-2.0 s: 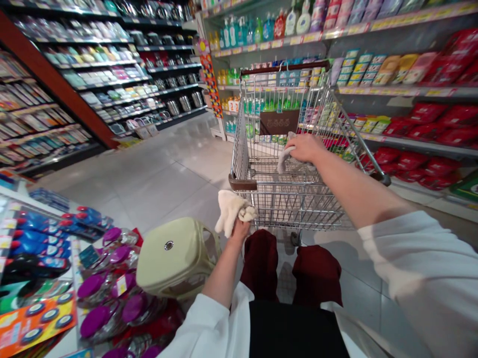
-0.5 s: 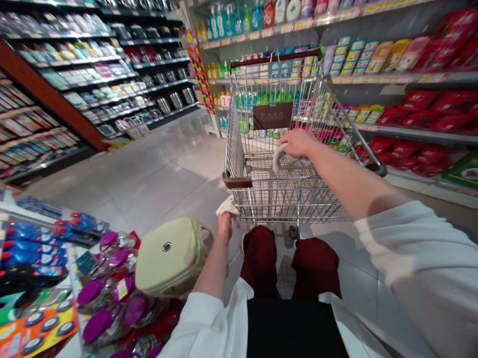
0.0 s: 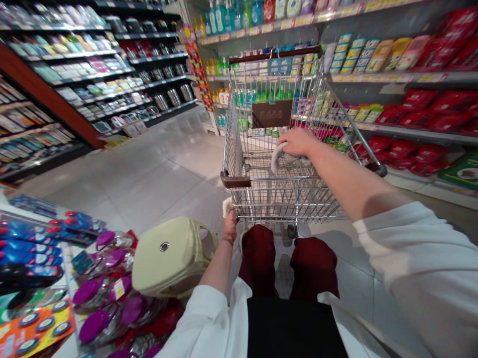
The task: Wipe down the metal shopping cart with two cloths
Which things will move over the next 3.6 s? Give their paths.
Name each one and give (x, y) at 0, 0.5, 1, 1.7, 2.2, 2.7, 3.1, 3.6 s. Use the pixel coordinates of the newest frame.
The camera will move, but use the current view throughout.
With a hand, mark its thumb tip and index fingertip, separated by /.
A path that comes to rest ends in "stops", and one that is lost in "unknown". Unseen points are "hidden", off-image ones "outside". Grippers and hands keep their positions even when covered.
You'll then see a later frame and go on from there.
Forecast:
metal shopping cart: (285, 151) (284, 151) (285, 151) (281, 156) (284, 152) (289, 155) (284, 160) (289, 171)
cream cloth: (228, 207) (228, 212) (229, 217) (200, 188) (237, 165) (246, 171) (244, 170) (234, 179)
gray dotted cloth: (280, 156) (280, 156) (282, 156) (286, 165) (290, 165) (301, 167) (300, 165) (297, 179)
right hand: (282, 149)/(276, 147) (282, 150)/(277, 148) (283, 151)/(278, 149) (295, 165)/(286, 157) (296, 165)/(293, 164) (309, 167)/(304, 165) (305, 166)/(303, 165) (307, 180)/(304, 178)

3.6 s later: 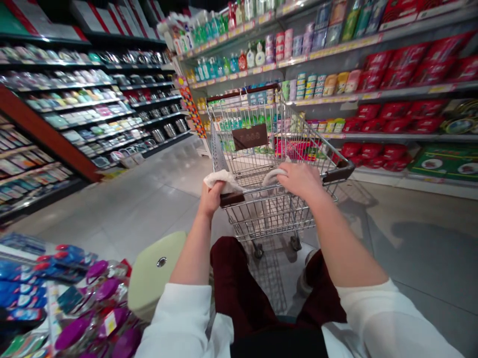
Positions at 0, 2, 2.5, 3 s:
cream cloth: (223, 180) (316, 176) (321, 174) (293, 198)
gray dotted cloth: (275, 176) (287, 163) (289, 165) (295, 163)
left hand: (225, 179)/(228, 180) (321, 170)/(330, 187) (338, 177)/(340, 198) (293, 201)/(295, 208)
right hand: (281, 174)/(281, 175) (290, 161)/(288, 160) stops

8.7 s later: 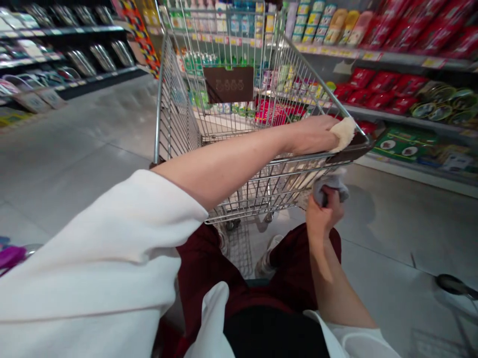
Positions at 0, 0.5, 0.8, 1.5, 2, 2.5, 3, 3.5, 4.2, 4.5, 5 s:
gray dotted cloth: (329, 187) (257, 202) (238, 209) (306, 199) (222, 217) (264, 217) (304, 207) (223, 226) (267, 219) (282, 216) (309, 197)
left hand: (329, 148)/(336, 153) (330, 147)/(335, 152) (324, 147)/(329, 152) (331, 147)/(344, 150) (327, 165)/(333, 161) (327, 162)/(332, 160) (327, 162)/(331, 159) (326, 162)/(330, 158) (326, 160)/(332, 161) (326, 159)/(330, 161) (352, 151)/(335, 159)
right hand: (315, 192)/(316, 188) (252, 213)/(251, 210) (210, 216)/(208, 212) (294, 199)/(298, 195) (227, 225)/(227, 222) (268, 222)/(265, 212) (301, 211)/(305, 210) (231, 233)/(233, 227) (272, 224)/(270, 214) (289, 219)/(293, 209) (320, 199)/(319, 188)

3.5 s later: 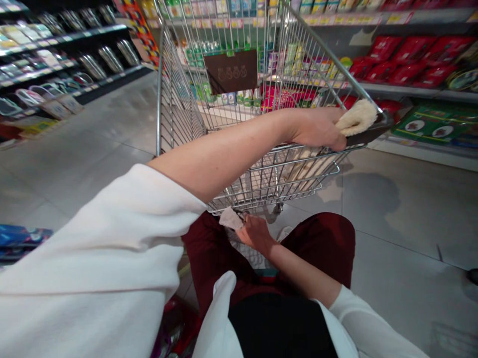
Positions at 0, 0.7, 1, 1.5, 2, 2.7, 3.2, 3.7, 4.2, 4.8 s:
metal shopping cart: (245, 109) (247, 110) (247, 110) (246, 112) (246, 123) (252, 121) (262, 122) (262, 120) (258, 120) (265, 117)
cream cloth: (356, 118) (355, 117) (356, 117) (352, 117) (330, 99) (189, 116) (238, 121) (270, 110) (224, 80) (301, 78)
gray dotted cloth: (232, 219) (276, 212) (292, 209) (320, 188) (322, 137) (330, 137) (385, 121) (299, 184) (326, 182) (435, 153)
left hand: (338, 149)/(342, 144) (337, 147)/(345, 147) (337, 146)/(342, 147) (368, 134)/(349, 146) (321, 113)/(313, 108) (190, 90)/(186, 111) (233, 88)/(234, 117) (279, 103)/(271, 113) (229, 67)/(227, 85) (306, 82)/(289, 80)
right hand: (241, 226)/(242, 220) (281, 216)/(279, 206) (299, 211)/(303, 201) (331, 189)/(331, 178) (332, 127)/(326, 107) (340, 128)/(329, 116) (390, 105)/(381, 101) (304, 186)/(296, 163) (329, 179)/(323, 165) (446, 147)/(443, 133)

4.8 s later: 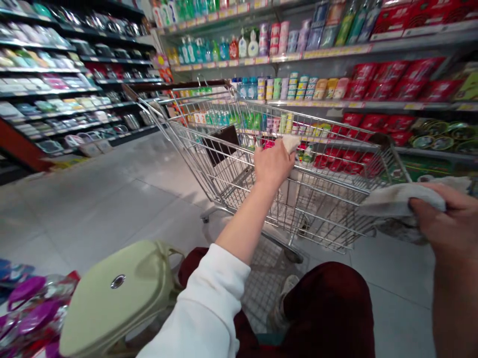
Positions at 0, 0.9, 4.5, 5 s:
cream cloth: (290, 146) (229, 153) (264, 172) (276, 186)
gray dotted cloth: (403, 204) (351, 186) hidden (304, 178)
left hand: (293, 149)/(281, 146) (232, 142)/(222, 142) (272, 151)/(260, 159) (299, 155)/(283, 162)
right hand: (408, 199)/(403, 188) (358, 174)/(360, 180) unknown

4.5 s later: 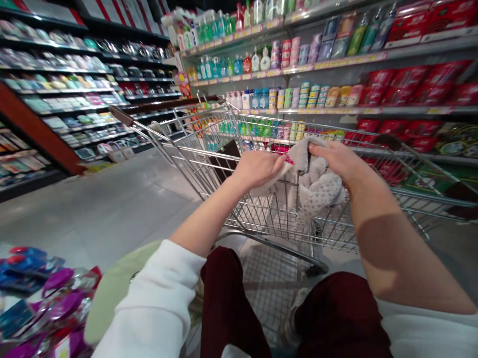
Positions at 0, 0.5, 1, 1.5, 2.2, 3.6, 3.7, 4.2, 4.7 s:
metal shopping cart: (276, 179) (278, 176) (283, 168) (279, 173) (274, 165) (288, 164) (288, 164) (291, 165) (292, 164)
cream cloth: (276, 177) (288, 192) (275, 185) (287, 189) (304, 186) (276, 158) stops
gray dotted cloth: hidden (317, 184) (311, 188) (313, 189) (348, 197) (306, 203) (305, 203) (314, 208) (317, 215)
left hand: (284, 157)/(272, 165) (312, 161)/(295, 168) (291, 155)/(277, 164) (306, 154)/(290, 163) (318, 152)/(302, 160) (314, 148)/(303, 158) stops

